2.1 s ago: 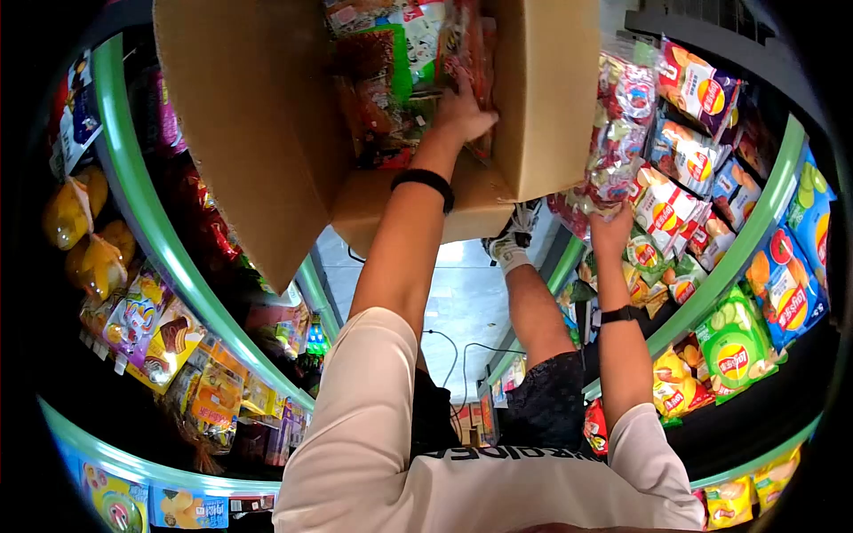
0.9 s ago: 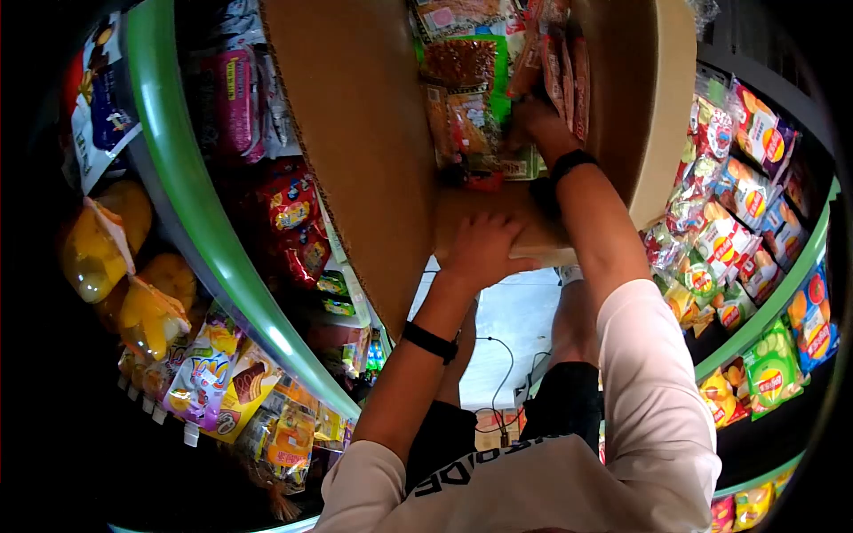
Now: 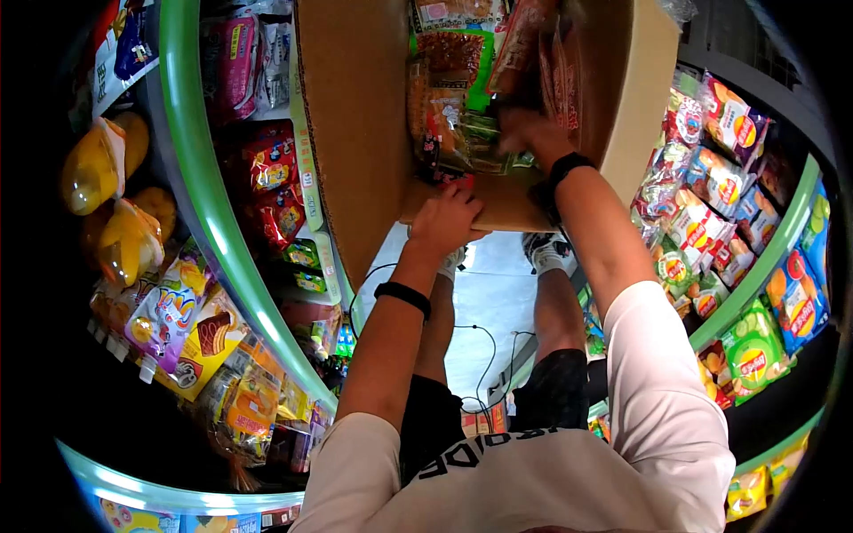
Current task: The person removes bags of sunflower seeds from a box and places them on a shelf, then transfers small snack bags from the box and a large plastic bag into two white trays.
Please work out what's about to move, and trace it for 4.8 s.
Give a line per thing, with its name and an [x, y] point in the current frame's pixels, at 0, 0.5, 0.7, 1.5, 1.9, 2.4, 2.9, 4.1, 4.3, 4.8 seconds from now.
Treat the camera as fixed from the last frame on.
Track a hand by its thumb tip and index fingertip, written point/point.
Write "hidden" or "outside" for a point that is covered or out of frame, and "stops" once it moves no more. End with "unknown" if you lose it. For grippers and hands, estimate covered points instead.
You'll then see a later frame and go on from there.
stack of green sunflower seed bags: [488, 144] [459, 152] [458, 152] [456, 127] [477, 100] outside outside hidden outside hidden
left hand: [488, 230]/[479, 202] [482, 228]/[479, 200] [481, 230]/[477, 203] [481, 226]/[476, 199] [486, 227]/[477, 200] outside unknown
right hand: [501, 147]/[509, 121] [495, 172]/[498, 148] [495, 185]/[500, 158] [495, 152]/[503, 106] [497, 157]/[539, 119] outside unknown

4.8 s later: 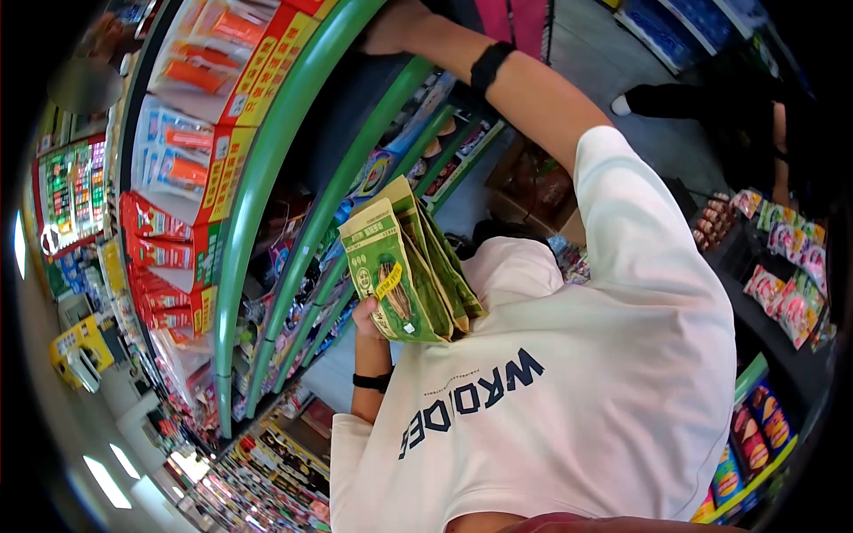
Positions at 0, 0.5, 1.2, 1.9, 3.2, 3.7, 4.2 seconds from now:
stack of green sunflower seed bags: [404, 266] [394, 291] [389, 299] [395, 284] [386, 41] [359, 53] [360, 58]
left hand: [368, 300]/[385, 259] [368, 329]/[377, 289] [365, 333]/[372, 296] [363, 322]/[377, 290] [327, 29]/[349, 23] [298, 31]/[316, 28] [301, 27]/[322, 23]
right hand: [348, 38]/[337, 6] [328, 27]/[334, 6] [326, 160]/[297, 168] [355, 144]/[318, 116] [398, 17]/[423, 17] [367, 18]/[391, 25] [366, 28]/[386, 27]

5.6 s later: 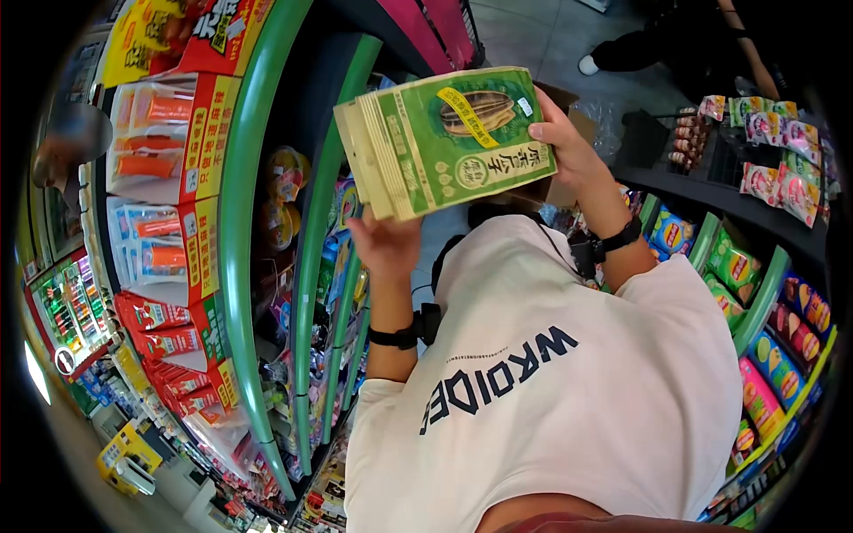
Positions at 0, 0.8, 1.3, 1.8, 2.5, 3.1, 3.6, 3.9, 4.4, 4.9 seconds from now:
stack of green sunflower seed bags: [450, 144] [424, 312] [429, 315] [519, 235] [448, 292] [501, 267] [509, 217] [531, 189] [548, 172] [530, 148]
single green sunflower seed bag: hidden [382, 311] [368, 305] [344, 287] [396, 290] [397, 249] [353, 188] [338, 134] [364, 109] [296, 82]
left hand: [343, 219]/[378, 160] [379, 337]/[391, 278] [386, 342]/[377, 275] [317, 309]/[308, 263] [389, 238]/[386, 221] [333, 227]/[340, 199] [370, 222]/[351, 186] [351, 161]/[337, 138] [335, 123]/[341, 114] [260, 89]/[253, 86]
right hand: [528, 126]/[505, 84] [419, 266]/[387, 232] [484, 206]/[446, 199] [575, 216]/[542, 193] [479, 278]/[445, 217] [525, 258]/[489, 205] [543, 212]/[515, 164] [571, 185]/[548, 150] [581, 172]/[567, 143] [562, 139]/[542, 114]

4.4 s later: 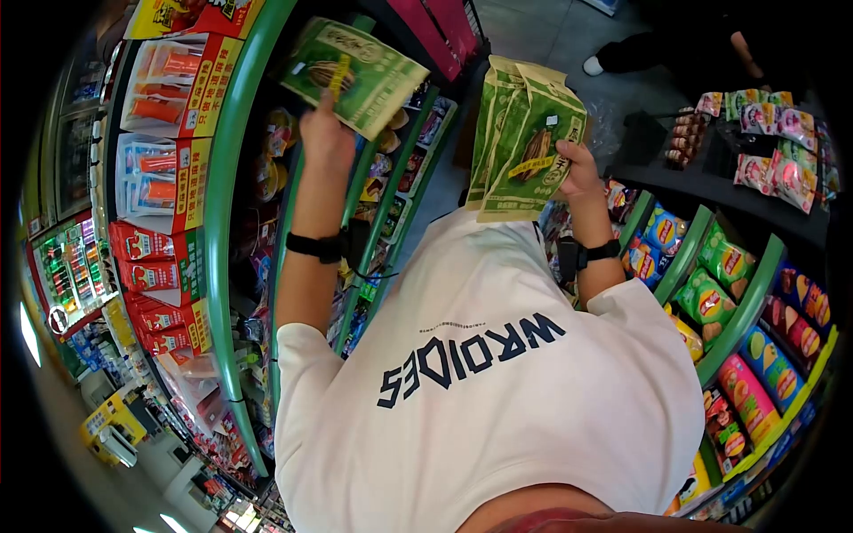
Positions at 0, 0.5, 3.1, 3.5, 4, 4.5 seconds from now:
stack of green sunflower seed bags: [524, 140] [507, 117] [327, 62] [325, 64] [302, 80] [307, 76]
single green sunflower seed bag: [353, 76] [300, 56] hidden hidden hidden hidden
left hand: [325, 85]/[333, 80] [266, 59]/[261, 57] [346, 98]/[309, 78] [348, 92]/[315, 72] [387, 135]/[359, 108] [387, 237]/[381, 232]
right hand: [558, 141]/[545, 115] [539, 109]/[521, 87] [285, 47]/[273, 27] [301, 54]/[301, 34] [316, 62]/[312, 21] [384, 76]/[379, 62]

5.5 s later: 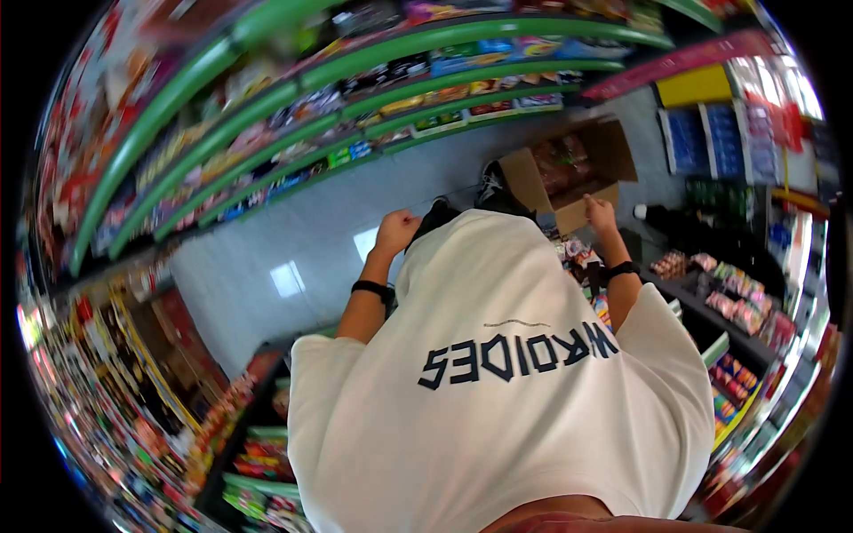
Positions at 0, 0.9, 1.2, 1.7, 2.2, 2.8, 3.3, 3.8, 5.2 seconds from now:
white tray of green and red snack bags: hidden hidden hidden hidden hidden hidden [454, 126] [454, 126] [437, 115]
left hand: [416, 213]/[408, 221] [366, 280]/[369, 278] [354, 270]/[363, 273] [385, 270]/[386, 252] [386, 230]/[385, 219] [392, 252]/[389, 251] [350, 240]/[345, 242] [353, 231]/[342, 230] [435, 129]/[437, 122]
right hand: [584, 193]/[584, 204] [534, 198]/[536, 205] [530, 198]/[535, 206] [543, 232]/[536, 224] [550, 264]/[550, 265] [527, 254]/[527, 262] [451, 310]/[452, 317] [436, 291]/[437, 298] [505, 182]/[506, 178]

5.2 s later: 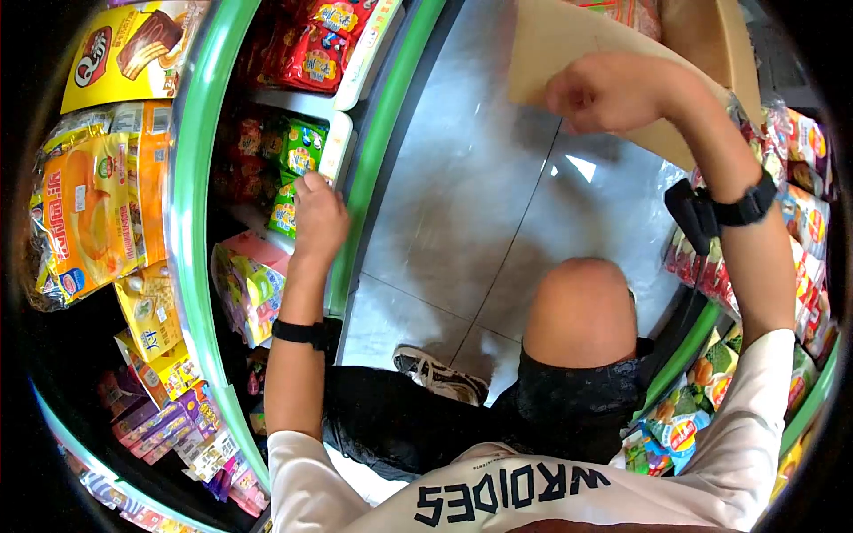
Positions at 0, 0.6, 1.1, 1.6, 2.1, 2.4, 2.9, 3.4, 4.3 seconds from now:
white tray of green and red snack bags: [296, 173] [290, 174] [276, 185] [395, 245] [508, 214] [509, 224] [498, 245] [500, 247] [486, 264]
left hand: [332, 193]/[317, 179] [336, 195]/[322, 180] [305, 194]/[291, 174] [526, 276]/[515, 257] [551, 292]/[550, 274] [459, 239]/[459, 222] [479, 294]/[490, 267] [476, 305]/[485, 274] [462, 314]/[465, 289]
right hand: [586, 125]/[575, 111] [642, 78]/[634, 72] [558, 188]/[551, 172] [535, 186]/[520, 180] [591, 235]/[578, 213] [598, 252]/[593, 230] [544, 228]/[522, 207] [526, 227]/[520, 211] [473, 190]/[459, 167]

